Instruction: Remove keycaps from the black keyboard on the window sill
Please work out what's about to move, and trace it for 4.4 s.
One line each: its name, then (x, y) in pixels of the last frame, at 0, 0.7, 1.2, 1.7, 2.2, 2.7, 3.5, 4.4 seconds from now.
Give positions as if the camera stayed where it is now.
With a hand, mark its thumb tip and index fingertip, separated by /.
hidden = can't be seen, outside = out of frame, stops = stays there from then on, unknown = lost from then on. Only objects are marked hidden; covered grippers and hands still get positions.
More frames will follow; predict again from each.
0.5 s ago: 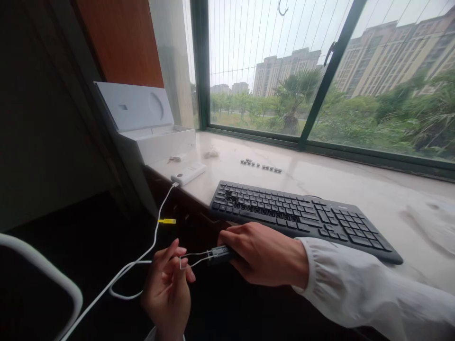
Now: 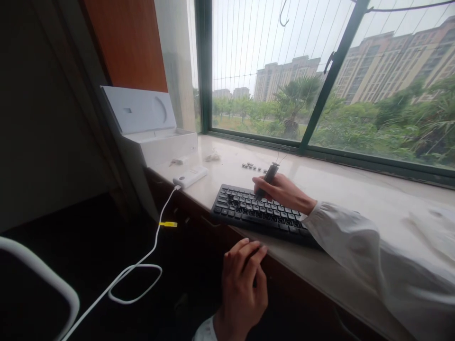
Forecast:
dark keycap puller with wire loop: (269, 176) (256, 187) (255, 188) (254, 188) (256, 188) (257, 190) (257, 192) (267, 170)
left hand: (254, 264)/(267, 248) (262, 255)/(273, 234) (263, 255)/(273, 234) (264, 255)/(272, 234) stops
right hand: (254, 180)/(256, 194) (244, 203)/(250, 202) (244, 205)/(250, 204) (245, 206)/(250, 204) (245, 207)/(251, 204) (246, 206)/(251, 204) (245, 207)/(251, 205) (256, 174)/(257, 183)

